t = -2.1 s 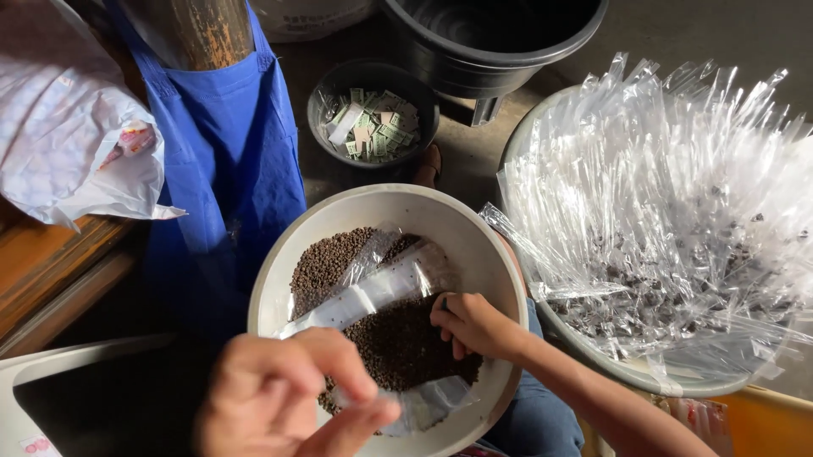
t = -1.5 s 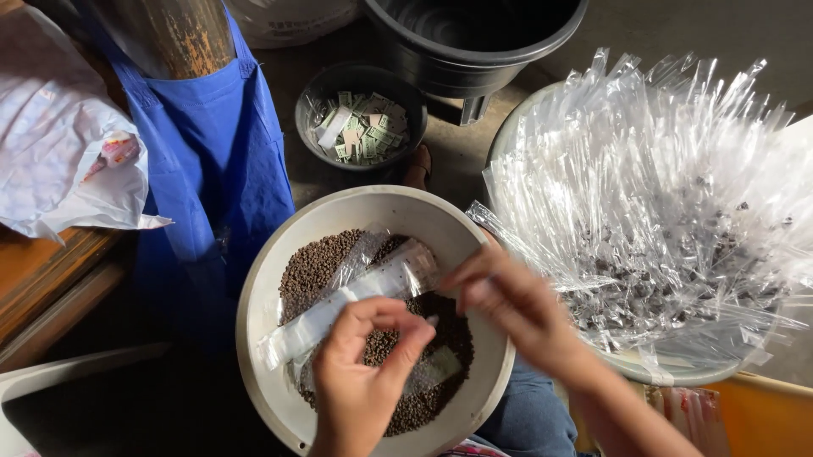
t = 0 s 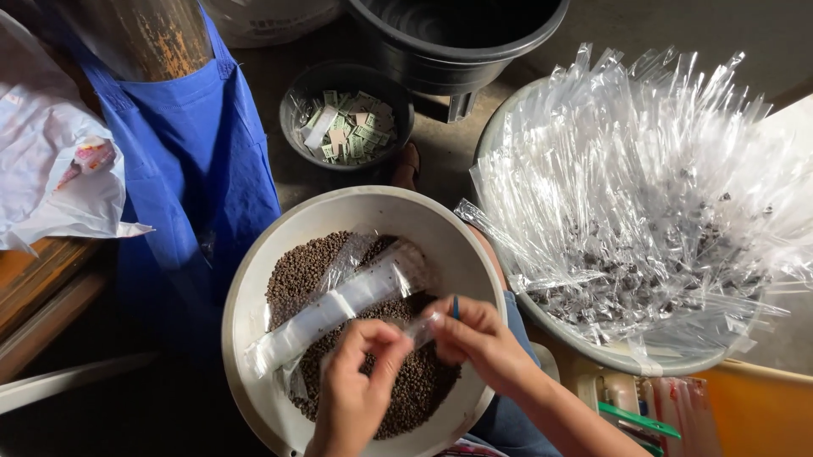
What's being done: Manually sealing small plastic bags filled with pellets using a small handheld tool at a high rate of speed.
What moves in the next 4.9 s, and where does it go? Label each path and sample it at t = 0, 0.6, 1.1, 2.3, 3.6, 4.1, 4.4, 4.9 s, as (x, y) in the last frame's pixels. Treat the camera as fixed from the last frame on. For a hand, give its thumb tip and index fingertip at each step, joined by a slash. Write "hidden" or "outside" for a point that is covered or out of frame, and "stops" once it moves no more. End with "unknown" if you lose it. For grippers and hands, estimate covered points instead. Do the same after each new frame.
small blue scoop: (455, 308) (466, 347) (611, 268) (440, 301) (425, 312) (443, 346) (439, 340) (597, 270)
clear plastic bag: (419, 331) (377, 291) hidden hidden hidden hidden hidden hidden
clear plastic bag: hidden hidden hidden (409, 386) (402, 298) (410, 359) (410, 353) hidden
left hand: (409, 352)/(401, 343) (311, 251)/(314, 245) (432, 298)/(434, 294) (441, 391)/(414, 375) (392, 355)/(404, 341) (399, 362)/(395, 352) (396, 346)/(396, 344) (428, 285)/(432, 275)
right hand: (433, 331)/(424, 333) (459, 349)/(449, 341) (593, 258)/(597, 248) (434, 305)/(432, 330) (411, 321)/(412, 321) (428, 350)/(430, 368) (415, 344)/(410, 333) (574, 265)/(576, 265)

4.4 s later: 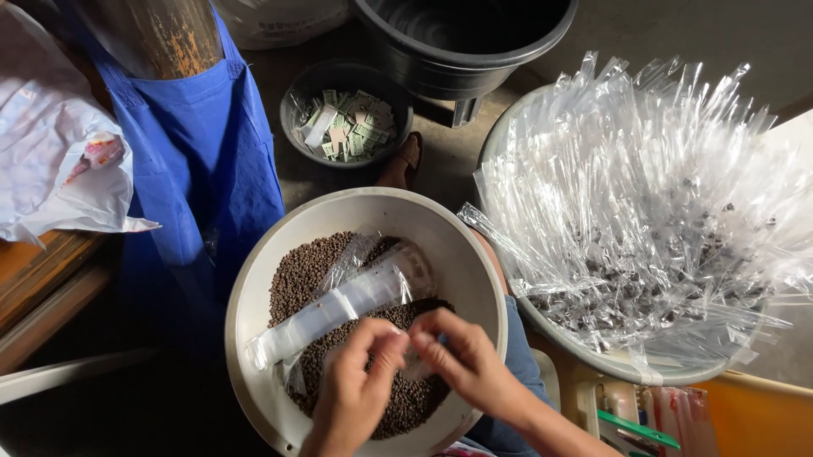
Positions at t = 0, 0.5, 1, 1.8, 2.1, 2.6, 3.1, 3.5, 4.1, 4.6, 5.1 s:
small blue scoop: (441, 340) (598, 274) (474, 312) (437, 288) (462, 286) (462, 362) (442, 300) (448, 369) (530, 298) (559, 274) (423, 322)
clear plastic bag: hidden hidden (366, 299) (410, 386) (402, 339) (398, 326) (405, 321) (411, 380) (450, 248) hidden hidden
clear plastic bag: hidden hidden hidden hidden hidden hidden hidden hidden hidden (390, 288) (380, 318)
left hand: (398, 346)/(398, 344) (430, 285)/(434, 275) (419, 305)/(412, 305) (423, 401)/(400, 389) (418, 350)/(391, 325) (368, 304)/(371, 295) (395, 328)/(396, 321) (407, 369)/(398, 361) (367, 249)/(369, 234) (412, 286)/(418, 280) (403, 336)/(396, 306)
right hand: (417, 344)/(412, 334) (574, 269)/(577, 268) (480, 297)/(461, 288) (425, 295)/(425, 327) (453, 302)/(436, 301) (433, 352)/(424, 349) (409, 313)/(423, 306) (428, 370)/(431, 398) (515, 306)/(509, 301) (557, 263)/(531, 266) (405, 333)/(400, 335)

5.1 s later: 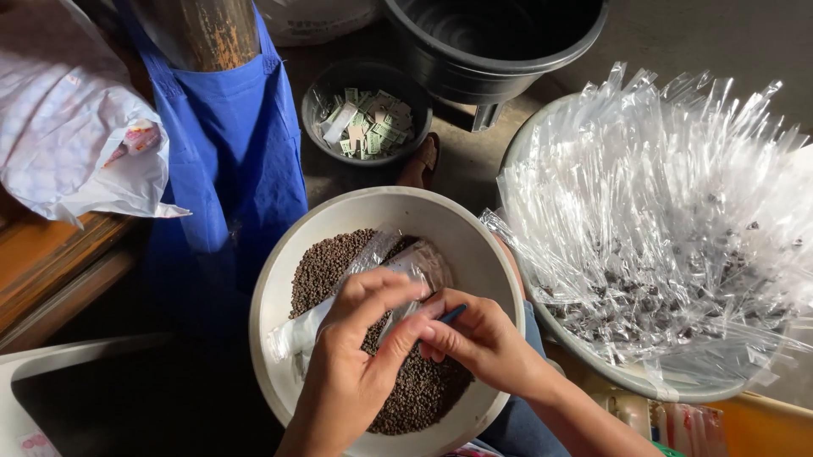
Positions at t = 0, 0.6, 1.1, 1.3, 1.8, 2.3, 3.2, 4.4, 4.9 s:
small blue scoop: (445, 320) (421, 330) (477, 309) (471, 309) (460, 307) (451, 307) (462, 374) (485, 313) (425, 333)
clear plastic bag: (404, 312) (371, 394) (433, 378) (422, 334) (464, 293) (435, 334) (381, 313) hidden hidden
clear plastic bag: hidden hidden hidden hidden hidden hidden hidden (385, 292) (377, 306)
left hand: (428, 330)/(424, 302) (391, 419)/(325, 382) (452, 378)/(425, 340) (423, 342)/(393, 312) (406, 322)/(410, 325) (417, 336)/(433, 330) (335, 268)/(337, 257) (419, 284)/(419, 277) (409, 305)/(404, 301)
right hand: (427, 330)/(421, 331) (416, 341)/(418, 349) (478, 297)/(466, 320) (423, 355)/(414, 341) (503, 288)/(495, 288) (434, 307)/(445, 311) (441, 366)/(442, 367) (480, 297)/(467, 302) (417, 328)/(412, 280)

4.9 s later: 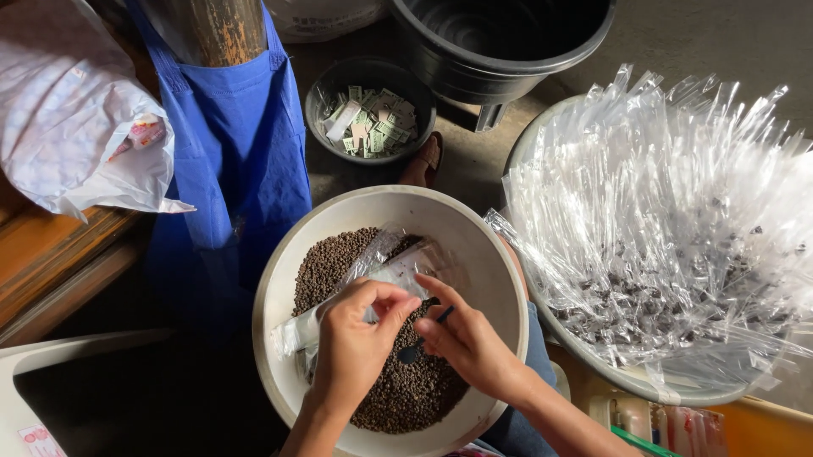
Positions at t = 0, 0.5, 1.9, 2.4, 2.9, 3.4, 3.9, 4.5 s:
small blue scoop: (428, 333) (411, 323) (477, 381) (453, 296) (478, 316) (533, 306) (581, 297) (412, 331)
clear plastic bag: (381, 305) (356, 389) (405, 322) (426, 318) (434, 333) hidden hidden hidden
clear plastic bag: hidden hidden hidden hidden hidden hidden (408, 291) (363, 398)
left hand: (413, 304)/(409, 300) (345, 452)/(311, 441) (380, 293)/(382, 284) (411, 328)/(414, 322) (437, 351)/(434, 331) (409, 241)/(403, 223) (455, 284)/(454, 284) (345, 424)/(300, 406)
right hand: (421, 327)/(416, 279) (406, 337)/(409, 340) (458, 364)/(454, 374) (423, 304)/(436, 304) (449, 329)/(443, 329) (550, 292)/(547, 296) (588, 265)/(556, 272) (404, 342)/(408, 353)

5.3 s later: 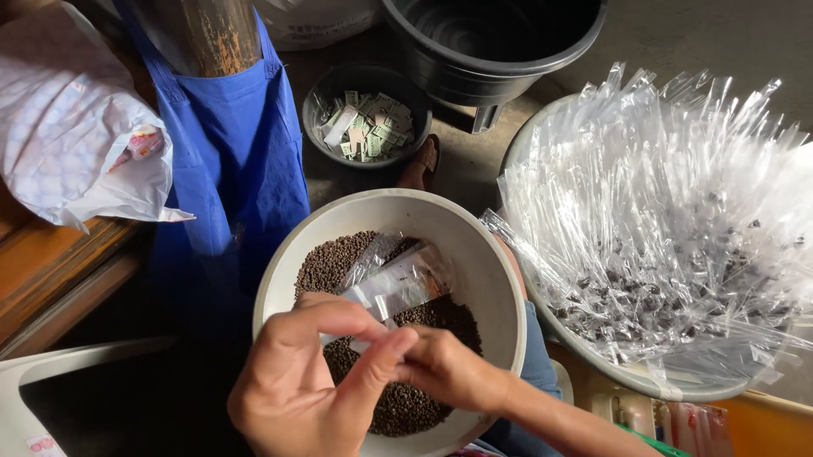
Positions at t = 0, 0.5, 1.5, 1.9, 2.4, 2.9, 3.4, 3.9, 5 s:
small blue scoop: (447, 343) (487, 351) (465, 332) (467, 380) (621, 281) (430, 323) (412, 324) (398, 325) (523, 259)
clear plastic bag: (379, 338) (408, 324) (430, 341) (365, 312) hidden hidden hidden hidden hidden
clear plastic bag: hidden hidden hidden hidden hidden (390, 314) (392, 306) (356, 394) (452, 285)
left hand: (408, 345)/(370, 326) (375, 308)/(377, 298) (433, 360)/(431, 345) (302, 257)/(312, 264) (438, 313)/(445, 310) (415, 306)/(416, 288) (401, 319)/(401, 296) (366, 416)/(298, 390) (399, 328)/(401, 347)
right hand: (394, 378)/(393, 366) (458, 350)/(444, 348) (442, 346)/(438, 346) (447, 376)/(443, 374) (601, 275)/(611, 261) (414, 331)/(403, 310) (386, 339)/(382, 337) (392, 340)/(393, 351) (490, 262)/(484, 273)

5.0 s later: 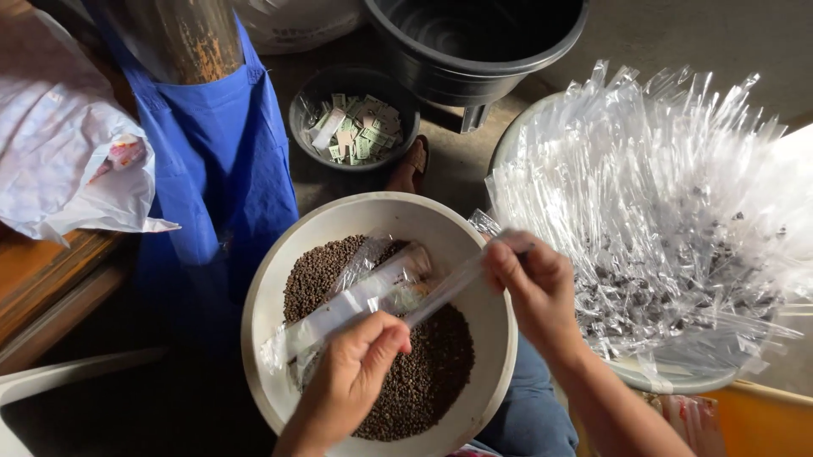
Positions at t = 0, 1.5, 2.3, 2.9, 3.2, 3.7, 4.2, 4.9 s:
small blue scoop: (521, 258) (448, 374) (509, 311) (398, 338) (435, 316) (423, 346) (438, 414) (454, 326)
clear plastic bag: (451, 284) (363, 313) hidden hidden hidden hidden hidden hidden
clear plastic bag: hidden hidden (392, 306) (367, 414) (421, 394) (393, 341) (380, 341) (405, 331)
left hand: (397, 329)/(400, 347) (305, 261)/(312, 259) (427, 305)/(421, 309) (353, 411)/(297, 391) (431, 398)/(405, 378) (415, 362)/(379, 320) (361, 308)/(363, 290) (401, 340)/(397, 323)
right hand: (489, 261)/(483, 273) (430, 369)/(433, 376) (516, 294)/(494, 287) (391, 352)/(396, 363) (429, 303)/(430, 334) (398, 371)/(402, 362) (439, 405)/(410, 394) (414, 337)/(410, 333)

